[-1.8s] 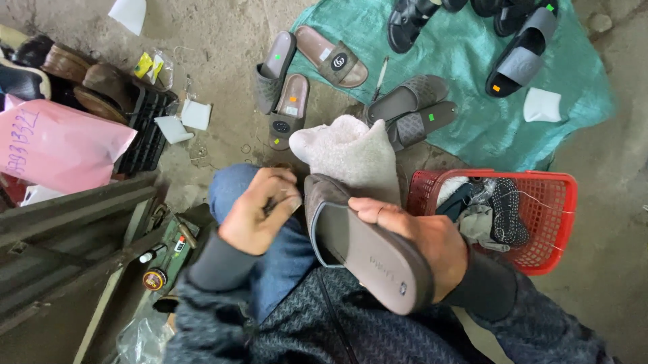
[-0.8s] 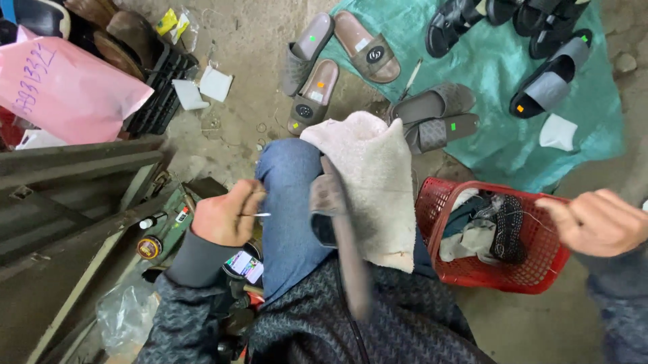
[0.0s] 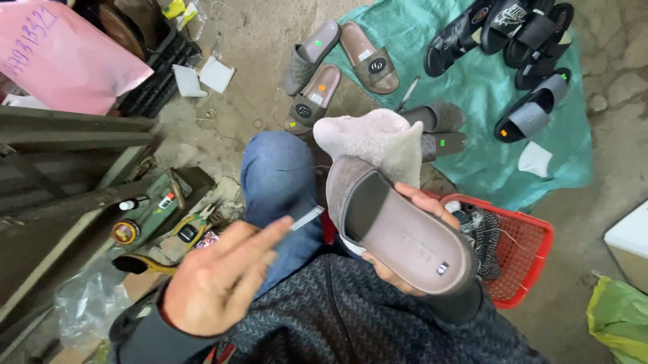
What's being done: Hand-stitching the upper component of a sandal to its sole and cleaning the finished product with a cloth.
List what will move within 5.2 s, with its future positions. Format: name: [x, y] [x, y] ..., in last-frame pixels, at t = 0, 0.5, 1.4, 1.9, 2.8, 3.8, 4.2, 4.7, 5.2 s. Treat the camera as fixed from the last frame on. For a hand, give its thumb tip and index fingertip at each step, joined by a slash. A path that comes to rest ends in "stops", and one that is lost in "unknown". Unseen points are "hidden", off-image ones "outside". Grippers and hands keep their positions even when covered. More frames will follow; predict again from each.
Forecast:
taupe slide sandal with black sole: [397, 224] [392, 234] [420, 218] [422, 217] [429, 214] [317, 247] [325, 239] [332, 230] [327, 227]
stitching awl: [296, 224] [331, 234] [344, 175] [349, 177] hidden [258, 230] [270, 216] [275, 207] [276, 208]
left hand: [270, 259]/[285, 221] [324, 251]/[351, 215] [337, 199]/[350, 187] [343, 204]/[354, 190] [344, 195]/[355, 186] [263, 240]/[261, 226] [275, 223]/[273, 213] [284, 212]/[281, 203] [287, 211]/[286, 202]
right hand: [405, 201]/[397, 186] [360, 266]/[414, 215] [385, 248]/[420, 180] [391, 250]/[428, 185] [402, 245]/[436, 180] [348, 255]/[340, 221] [353, 237]/[351, 210] [360, 230]/[358, 201] [351, 229]/[350, 201]

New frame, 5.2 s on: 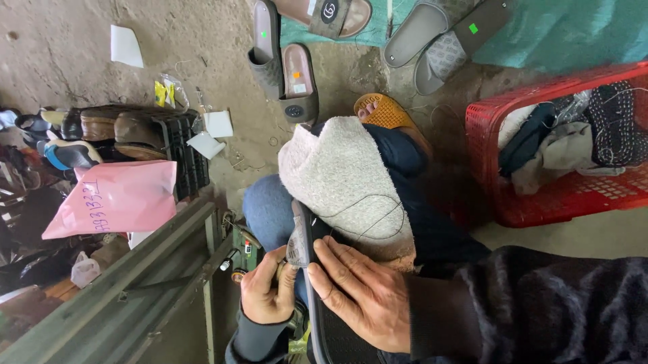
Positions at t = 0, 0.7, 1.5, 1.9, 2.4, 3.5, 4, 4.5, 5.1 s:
taupe slide sandal with black sole: [316, 283] [311, 291] [311, 289] [314, 288] [324, 287] [312, 297] [318, 292] [320, 286] [306, 300]
stitching awl: [280, 267] [277, 269] [281, 269] [287, 269] [287, 272] [286, 282] [288, 276] [285, 277] [279, 284]
black thread: [375, 215] [323, 229] [357, 250] [319, 238] [313, 242] [363, 242] [363, 242] [363, 242] [347, 224]
left hand: [290, 266]/[291, 251] [279, 272]/[279, 249] [279, 266]/[283, 244] [285, 263]/[283, 245] [292, 267]/[286, 251] [293, 278]/[288, 261] [294, 267]/[287, 278] [297, 272]/[290, 260] [298, 279]/[282, 294]
right hand: [327, 291]/[307, 268] [323, 230]/[315, 221] [317, 312]/[318, 322] [321, 242]/[304, 233] [333, 234]/[323, 239] [309, 357]/[283, 345] [308, 346]/[291, 341] [319, 345]/[298, 337] [311, 342]/[291, 337]

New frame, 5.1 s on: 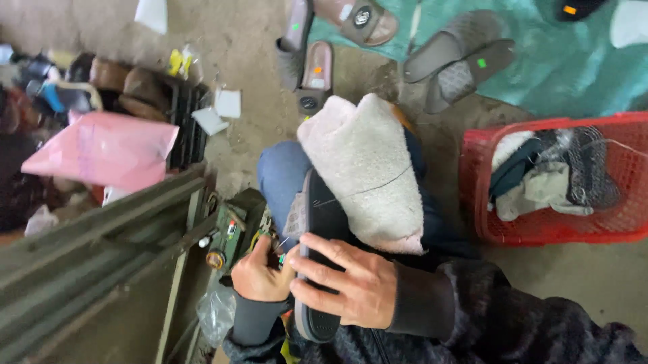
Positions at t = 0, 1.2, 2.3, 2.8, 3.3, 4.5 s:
taupe slide sandal with black sole: [318, 251] [322, 236] [301, 263] [313, 255] [313, 255] [376, 241]
stitching awl: [274, 253] [263, 263] [278, 299] [297, 285] [316, 271] [338, 232]
black thread: [364, 191] [364, 196] [338, 200] [356, 197] [375, 250] hidden
left hand: [295, 250]/[274, 264] [278, 248]/[281, 240] [298, 281]/[285, 305] [298, 290]/[305, 297] [326, 260]/[329, 247] [331, 217]/[323, 233]
right hand: [317, 290]/[297, 283] [344, 292]/[324, 220] [322, 318]/[296, 278] [359, 210]/[340, 190] [433, 228]/[421, 242] [387, 267]/[409, 225]

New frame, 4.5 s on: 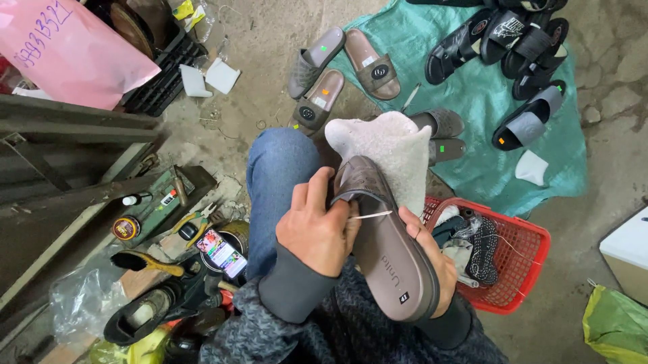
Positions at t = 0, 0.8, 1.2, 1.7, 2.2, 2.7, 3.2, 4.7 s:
taupe slide sandal with black sole: [383, 237] [396, 237] [402, 235] [394, 235] [398, 235] [398, 234] [398, 235] [397, 244]
stitching awl: [354, 217] [365, 220] [367, 236] [367, 225] [345, 224] [374, 217] [378, 211] [369, 238]
left hand: [355, 202]/[338, 215] [360, 215]/[347, 224] [379, 213]/[364, 219] [363, 196]/[351, 208] [377, 217]/[381, 192] [354, 201]/[358, 212] [363, 205]/[362, 212] [357, 211]/[347, 228]
right hand: [375, 265]/[417, 229] [388, 263]/[421, 228] [392, 251]/[417, 219] [392, 253]/[426, 221] [392, 262]/[429, 221] [392, 260]/[430, 219] [391, 259]/[425, 217] [400, 258]/[417, 227]

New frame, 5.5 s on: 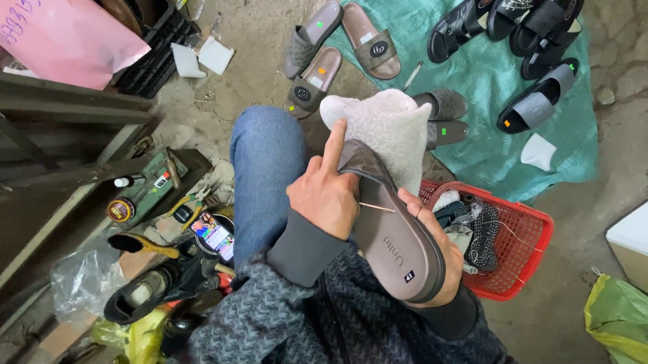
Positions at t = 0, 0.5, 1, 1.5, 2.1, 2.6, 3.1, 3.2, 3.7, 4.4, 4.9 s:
taupe slide sandal with black sole: [390, 222] [396, 220] [381, 218] [314, 205] stops
stitching awl: [362, 204] [368, 201] [338, 209] [262, 201] [253, 197] [244, 193] [331, 167] [316, 160] [255, 158] [249, 184] [248, 186]
black thread: hidden hidden [342, 207] [335, 161] [199, 207] [387, 144] [392, 142] [385, 139] [381, 128] [338, 167] [320, 181]
left hand: [344, 179]/[336, 202] [351, 179]/[340, 196] [339, 211]/[339, 210] [263, 202]/[269, 209] [239, 190]/[246, 200] [284, 178]/[290, 154] [367, 169]/[377, 166] [357, 159]/[362, 164] [290, 152]/[296, 153] [274, 198]/[271, 208] [275, 200]/[274, 210]
right hand: [382, 237]/[393, 203] [371, 235]/[390, 195] [386, 241]/[403, 205] [355, 211]/[378, 173] [496, 193]/[504, 212] [467, 134]/[401, 142] [430, 142]/[384, 122] [416, 142]/[388, 118] [471, 125]/[477, 110] [350, 155]/[340, 132] [338, 173]/[332, 170]

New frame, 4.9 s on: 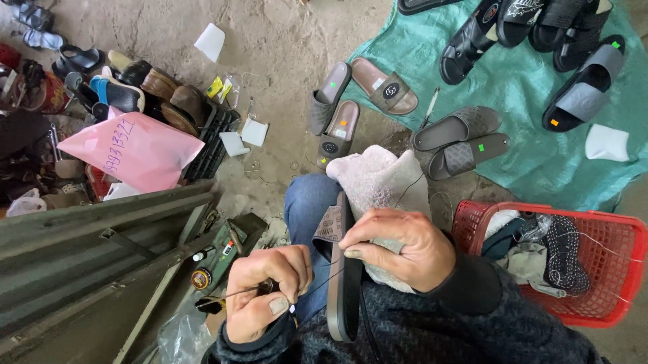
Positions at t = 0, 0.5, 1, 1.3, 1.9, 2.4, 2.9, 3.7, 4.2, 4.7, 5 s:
stitching awl: [267, 288] [291, 268] [298, 264] [299, 262] [289, 256] [310, 270] [333, 285] [305, 268] [289, 258] [290, 263] [296, 267]
black thread: [329, 265] [345, 240] [344, 234] [341, 236] [340, 232] [341, 227] [342, 225] [296, 246] [331, 241] [324, 241] [333, 241]
left hand: [287, 298]/[292, 300] [330, 253]/[329, 234] [332, 247]/[333, 240] [334, 246]/[336, 240] [333, 240]/[337, 240] [335, 237]/[336, 227] [337, 234]/[334, 224] [333, 244]/[344, 238] [313, 235]/[318, 239] [315, 243]/[323, 241] [326, 253]/[332, 238]
right hand: [347, 248]/[342, 247] [355, 243]/[352, 243] [365, 238]/[349, 219] [350, 236]/[346, 232] [343, 229]/[344, 223] [352, 225]/[345, 228] [361, 229]/[346, 223] [347, 255]/[343, 253] [345, 245]/[340, 232] [326, 246]/[327, 235] [334, 238]/[335, 237]

